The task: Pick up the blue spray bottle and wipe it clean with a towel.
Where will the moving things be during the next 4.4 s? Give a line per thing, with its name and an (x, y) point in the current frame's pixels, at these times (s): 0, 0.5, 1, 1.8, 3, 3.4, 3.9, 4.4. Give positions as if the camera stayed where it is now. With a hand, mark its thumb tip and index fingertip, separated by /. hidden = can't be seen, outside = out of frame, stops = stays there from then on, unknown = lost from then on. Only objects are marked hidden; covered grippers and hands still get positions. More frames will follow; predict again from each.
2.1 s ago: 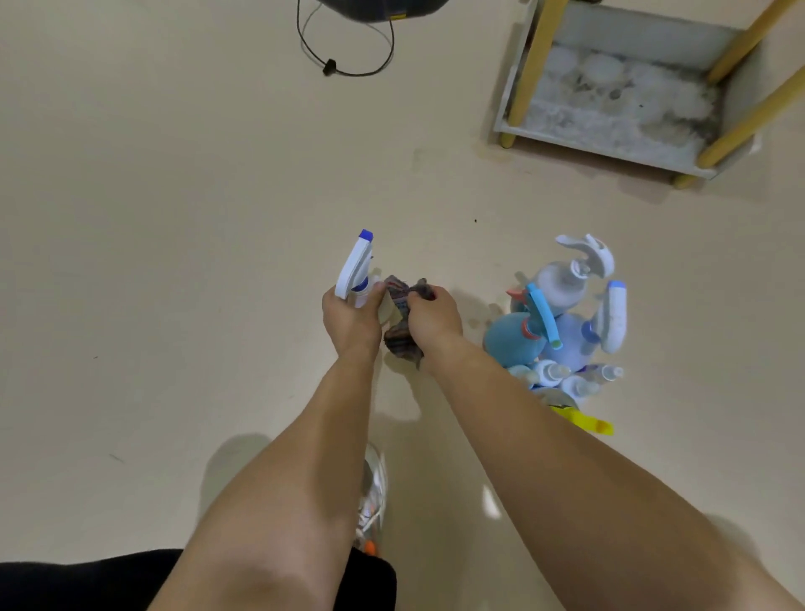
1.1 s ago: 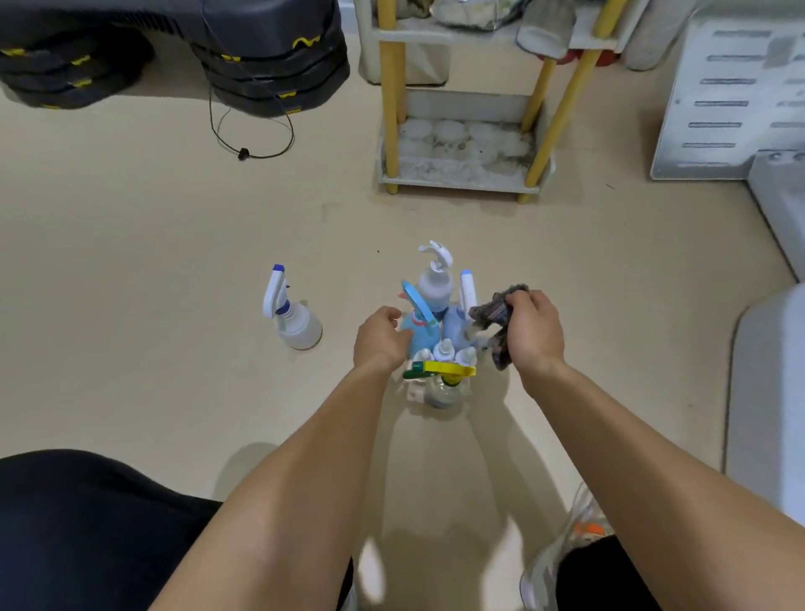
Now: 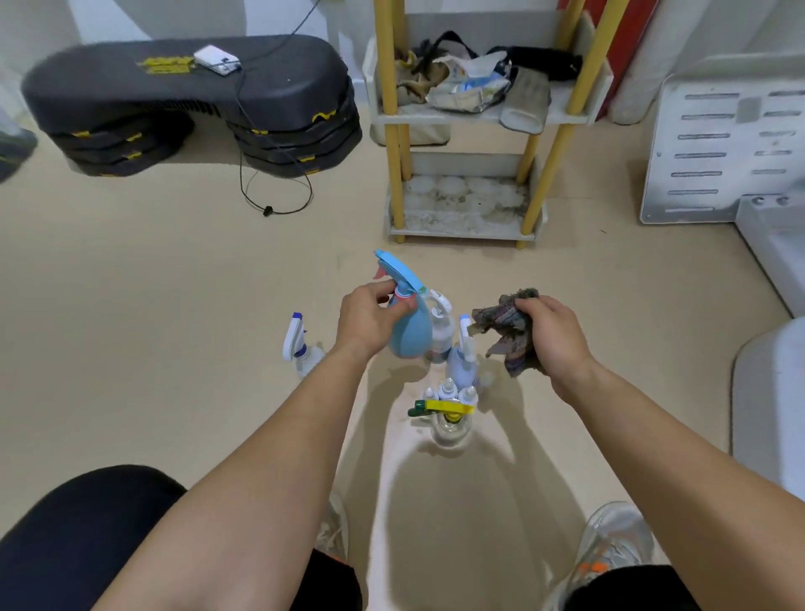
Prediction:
blue spray bottle with pink trigger: (409, 320) (454, 281) (474, 264) (474, 265) (430, 228) (440, 235) (433, 223) (438, 217)
gray striped towel: (508, 330) (466, 151) (502, 156) (497, 134) (481, 182) (467, 203) (468, 188) (480, 180)
left hand: (412, 297)/(414, 296) (459, 222)/(447, 237) (491, 219)/(479, 237) (485, 221)/(498, 204) (436, 147)/(432, 172) (454, 148)/(437, 194) (430, 148)/(444, 161) (421, 113)/(430, 154)
right hand: (517, 304)/(510, 316) (464, 179)/(465, 113) (520, 146)/(508, 175) (492, 158)/(493, 94) (469, 204)/(475, 161) (452, 223)/(466, 168) (452, 223)/(465, 167) (473, 187)/(480, 154)

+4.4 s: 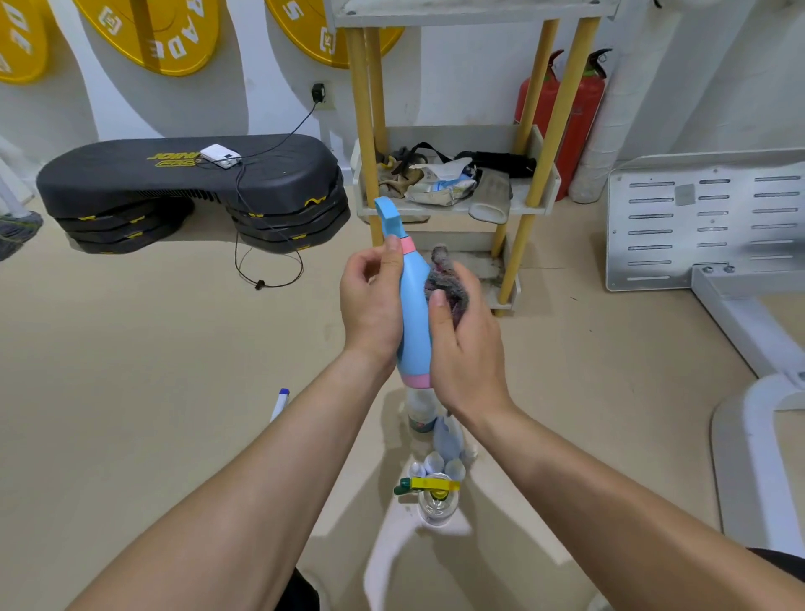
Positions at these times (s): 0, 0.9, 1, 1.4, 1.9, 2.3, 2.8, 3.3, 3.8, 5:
blue spray bottle with pink trigger: (414, 309) (414, 307) (415, 306) (417, 292) (408, 297) (410, 286) (408, 293) (427, 294) (400, 289) (395, 292)
gray striped towel: (445, 285) (459, 300) (461, 298) (446, 281) (436, 286) (454, 274) (424, 270) (463, 284) (452, 308) (438, 304)
left hand: (393, 234)/(404, 260) (391, 226)/(413, 256) (391, 224)/(414, 255) (400, 238)/(422, 262) (402, 223)/(411, 258) (414, 236)/(399, 251) (401, 256)/(418, 261) (431, 243)/(420, 258) (393, 233)/(397, 249) (383, 232)/(387, 250)
right hand: (439, 293)/(446, 261) (454, 294)/(431, 305) (458, 288)/(433, 304) (435, 283)/(446, 247) (433, 296)/(433, 266) (449, 267)/(431, 280) (410, 298)/(424, 245) (459, 264)/(440, 266) (448, 285)/(430, 295) (431, 295)/(417, 302)

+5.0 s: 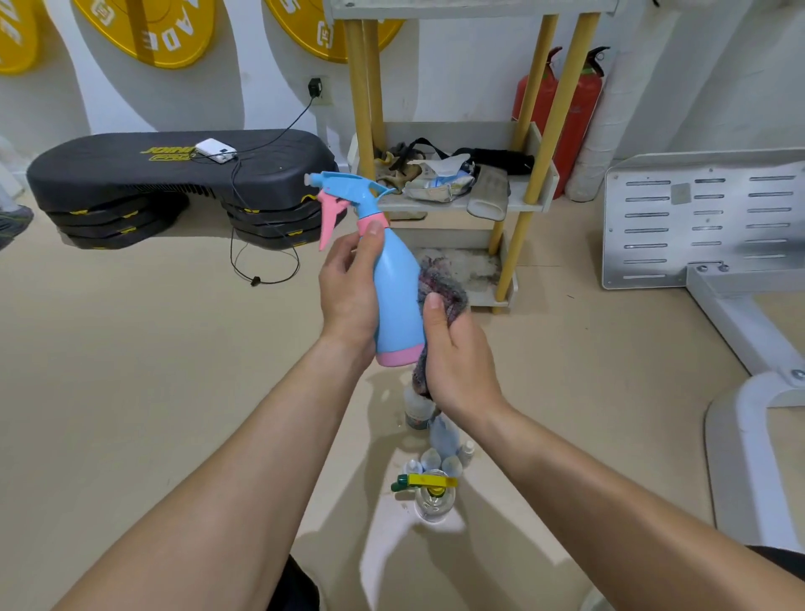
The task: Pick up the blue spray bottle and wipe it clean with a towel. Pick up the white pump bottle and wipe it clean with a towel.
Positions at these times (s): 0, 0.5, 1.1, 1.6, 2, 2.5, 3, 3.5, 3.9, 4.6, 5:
blue spray bottle with pink trigger: (394, 287) (392, 306) (371, 339) (382, 334) (376, 328) (354, 375) (329, 412) (327, 414) (332, 417) (344, 418) (344, 418)
gray striped towel: (438, 299) (440, 323) (433, 316) (417, 263) (402, 267) (407, 376) (369, 407) (366, 428) (364, 429) (477, 428) (499, 413)
left hand: (382, 226)/(386, 244) (380, 238)/(389, 258) (362, 254)/(390, 279) (387, 272)/(416, 278) (400, 285)/(411, 271) (360, 320)/(353, 320) (345, 393)/(331, 384) (334, 413)/(331, 406) (334, 416)/(317, 403) (414, 418)/(398, 401) (427, 386)/(421, 377)
right hand: (431, 290)/(416, 297) (441, 294)/(419, 323) (418, 293)/(399, 313) (415, 269)/(431, 215) (386, 284)/(414, 221) (403, 329)/(386, 336) (368, 366)/(362, 380) (361, 395)/(360, 404) (361, 397)/(359, 407) (489, 391)/(476, 399) (513, 381)/(504, 391)

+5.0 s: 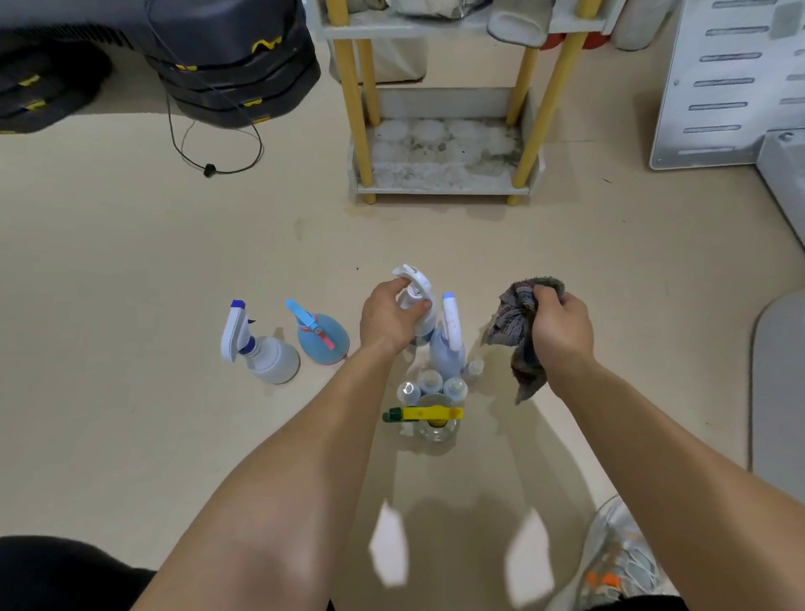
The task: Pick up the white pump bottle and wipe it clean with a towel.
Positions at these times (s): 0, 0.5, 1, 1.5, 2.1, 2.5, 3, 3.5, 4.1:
white pump bottle with teal label: (419, 311) (396, 286) (410, 146) (412, 124) (401, 127) (444, 149) (422, 132) (430, 145) (406, 144)
gray striped towel: (521, 330) (518, 296) (555, 153) (447, 24) (445, 46) (530, 31) (473, 41) (521, 76) (457, 47)
left hand: (426, 298)/(419, 286) (400, 252)/(394, 247) outside outside outside outside outside outside outside
right hand: (543, 290)/(529, 302) (544, 246)/(520, 259) (632, 16)/(568, 74) (446, 21)/outside (403, 125)/outside (524, 27)/(477, 166) (458, 67)/outside (488, 56)/(445, 174) (462, 37)/(426, 49)

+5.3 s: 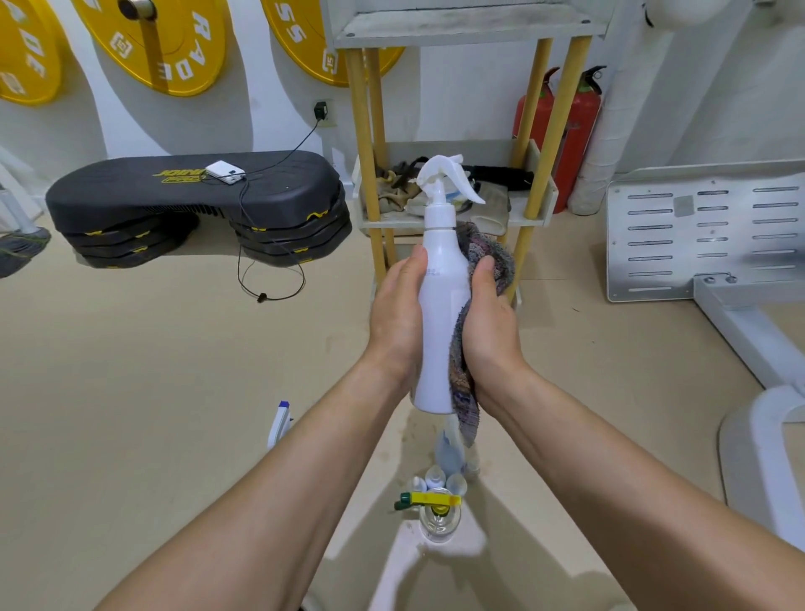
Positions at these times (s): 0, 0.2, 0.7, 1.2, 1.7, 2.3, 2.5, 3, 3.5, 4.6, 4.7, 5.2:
white pump bottle with teal label: (440, 302) (430, 298) (448, 300) (431, 290) (469, 314) (460, 314) (450, 308) (461, 310) (465, 313) (458, 317) (454, 313) (425, 286)
gray striped towel: (474, 302) (460, 302) (490, 296) (487, 260) (516, 262) (503, 268) (480, 288) (506, 288) (507, 295) (498, 307) (489, 311) (468, 287)
left hand: (421, 251)/(441, 268) (414, 246)/(436, 266) (459, 277)/(439, 259) (463, 290)/(435, 239) (463, 336)/(467, 277) (485, 326)/(468, 272) (467, 319)/(448, 263) (496, 318)/(458, 257) (499, 328)/(467, 260) (489, 326)/(475, 273) (486, 314)/(472, 263) (426, 254)/(428, 251)
right hand: (483, 252)/(443, 289) (465, 261)/(434, 291) (494, 256)/(466, 273) (514, 224)/(486, 221) (497, 241)/(512, 261) (468, 231)/(454, 274) (502, 216)/(435, 264) (508, 241)/(473, 242) (510, 237)/(472, 249) (491, 258)/(470, 272) (486, 257)/(464, 267) (435, 292)/(439, 304)

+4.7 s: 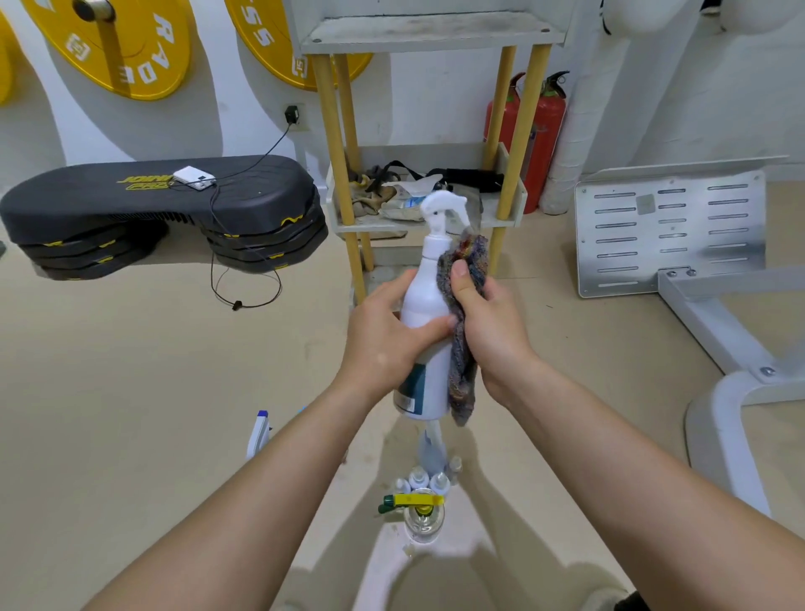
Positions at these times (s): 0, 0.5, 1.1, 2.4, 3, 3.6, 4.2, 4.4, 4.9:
white pump bottle with teal label: (428, 315) (398, 289) (396, 290) (414, 283) (420, 302) (423, 308) (446, 365) (428, 373) (414, 370)
gray striped towel: (462, 312) (439, 289) (438, 287) (456, 297) (452, 314) (468, 289) (520, 277) (507, 283) (494, 290)
left hand: (458, 315)/(443, 266) (397, 258)/(401, 255) (369, 244)/(393, 265) (387, 243)/(424, 265) (430, 265)/(435, 298) (449, 279)/(446, 283) (478, 375)/(456, 344) (461, 373)/(448, 344) (451, 390)/(434, 352)
right hand: (456, 260)/(436, 270) (407, 295)/(412, 307) (414, 291)/(417, 309) (460, 261)/(421, 297) (463, 257)/(423, 295) (463, 252)/(436, 279) (511, 222)/(505, 276) (492, 252)/(479, 269) (471, 312)/(471, 294)

